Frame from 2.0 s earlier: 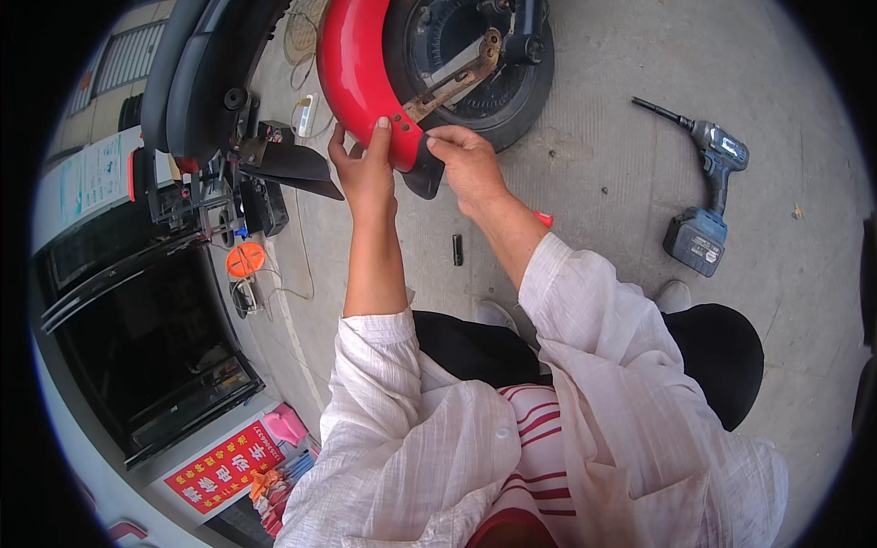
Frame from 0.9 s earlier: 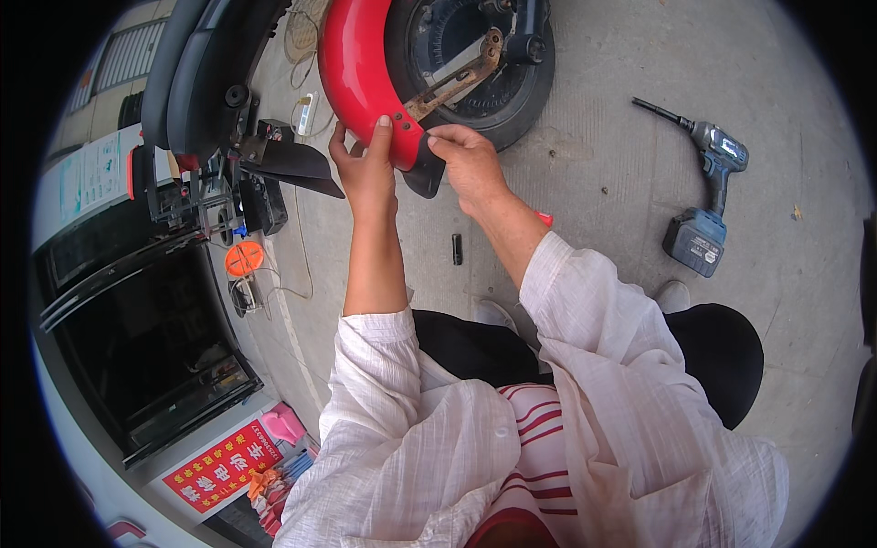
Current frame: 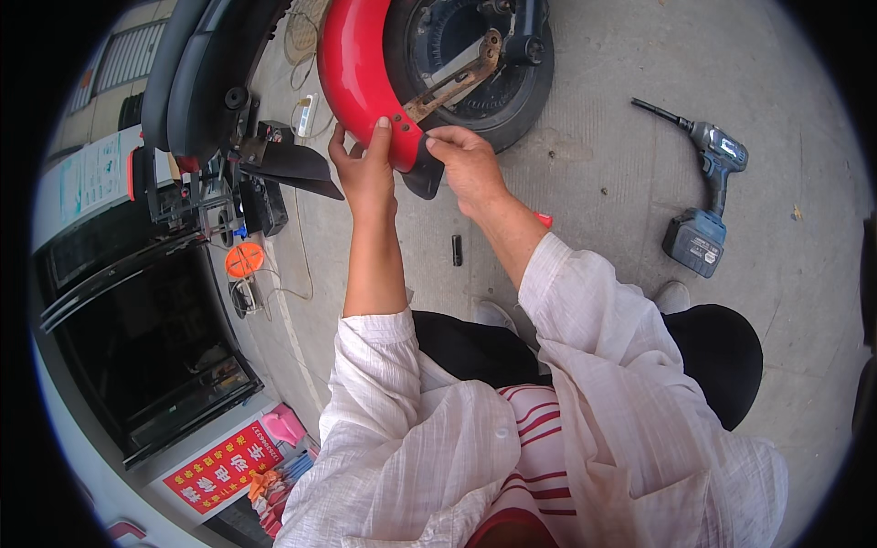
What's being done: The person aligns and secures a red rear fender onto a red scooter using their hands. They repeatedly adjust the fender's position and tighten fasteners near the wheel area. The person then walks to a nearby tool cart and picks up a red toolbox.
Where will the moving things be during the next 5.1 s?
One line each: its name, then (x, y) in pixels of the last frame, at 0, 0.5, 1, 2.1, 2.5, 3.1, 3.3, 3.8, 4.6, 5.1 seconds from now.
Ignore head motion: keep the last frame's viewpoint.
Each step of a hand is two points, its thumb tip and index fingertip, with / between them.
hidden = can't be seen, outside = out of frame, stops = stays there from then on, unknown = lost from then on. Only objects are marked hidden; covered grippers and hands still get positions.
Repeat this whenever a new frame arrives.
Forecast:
red scooter rear fender: (356, 71) (356, 71) (356, 71) (357, 71) (357, 72) (355, 72) (355, 73) (357, 72) (371, 69) (384, 70)

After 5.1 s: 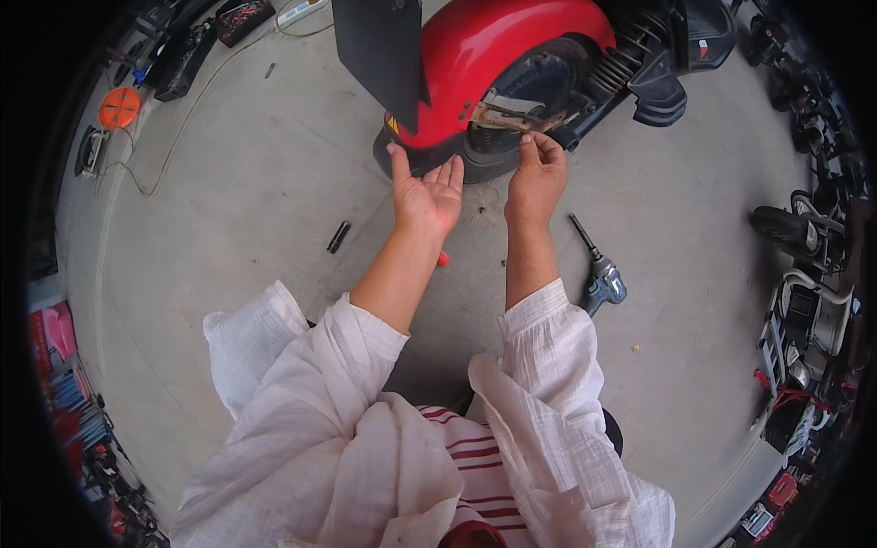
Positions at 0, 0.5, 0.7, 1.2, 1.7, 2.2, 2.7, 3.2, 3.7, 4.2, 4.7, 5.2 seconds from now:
red scooter rear fender: (469, 52) (500, 41) (496, 42) (504, 40) (504, 39) (517, 35) (474, 44) (474, 41) (479, 39) (478, 39) (476, 39) (471, 46)
left hand: (389, 142)/(430, 141) (409, 137)/(451, 135) (409, 136)/(451, 134) (410, 136)/(458, 139) (411, 136)/(460, 136) (415, 142)/(466, 145) (405, 138)/(453, 145) (402, 134)/(448, 143) (401, 135)/(447, 142) (401, 136)/(450, 146) (404, 139)/(453, 149) (404, 140)/(448, 143)
right hand: (524, 137)/(527, 134) (508, 127)/(522, 100) (502, 129)/(513, 100) (506, 129)/(516, 101) (502, 143)/(518, 103) (489, 206)/(503, 155) (474, 302)/(493, 250) (464, 313)/(484, 260) (460, 311)/(478, 267) (457, 314)/(475, 270) (495, 222)/(513, 182) (477, 117)/(482, 102)

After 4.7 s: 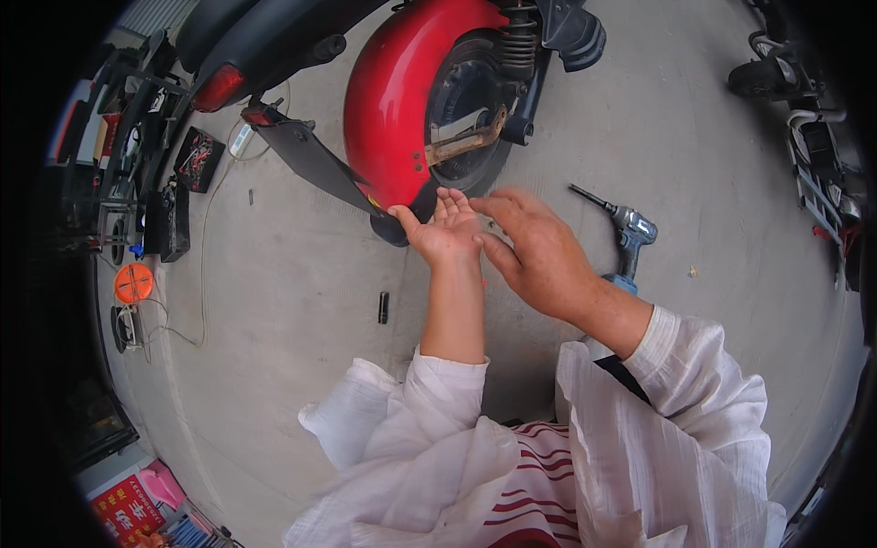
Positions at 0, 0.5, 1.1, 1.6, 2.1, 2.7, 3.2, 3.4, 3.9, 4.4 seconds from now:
red scooter rear fender: (393, 90) (390, 102) (384, 102) stops
right hand: (486, 242)/(482, 202) (431, 158)/(428, 142) stops

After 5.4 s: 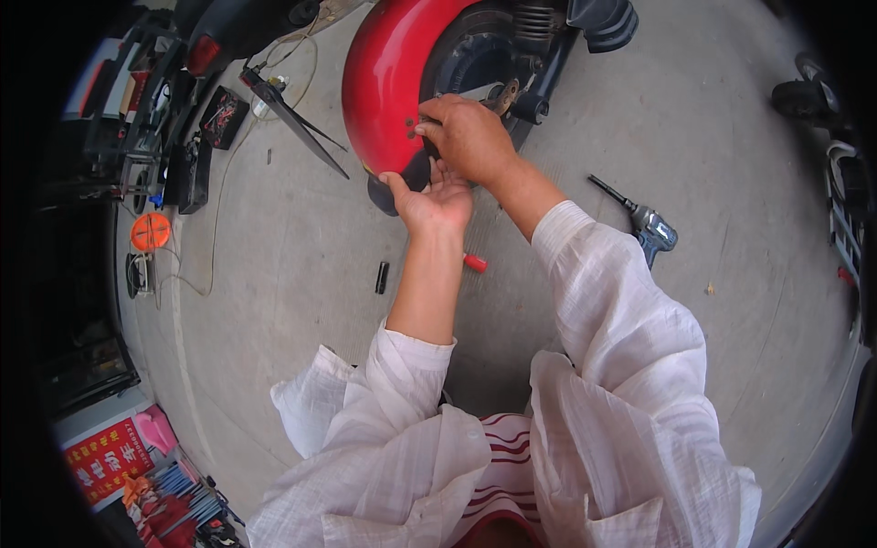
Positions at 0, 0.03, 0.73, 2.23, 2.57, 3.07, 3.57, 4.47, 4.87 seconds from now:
red scooter rear fender: (386, 66) (385, 66) (397, 41) (394, 50) stops

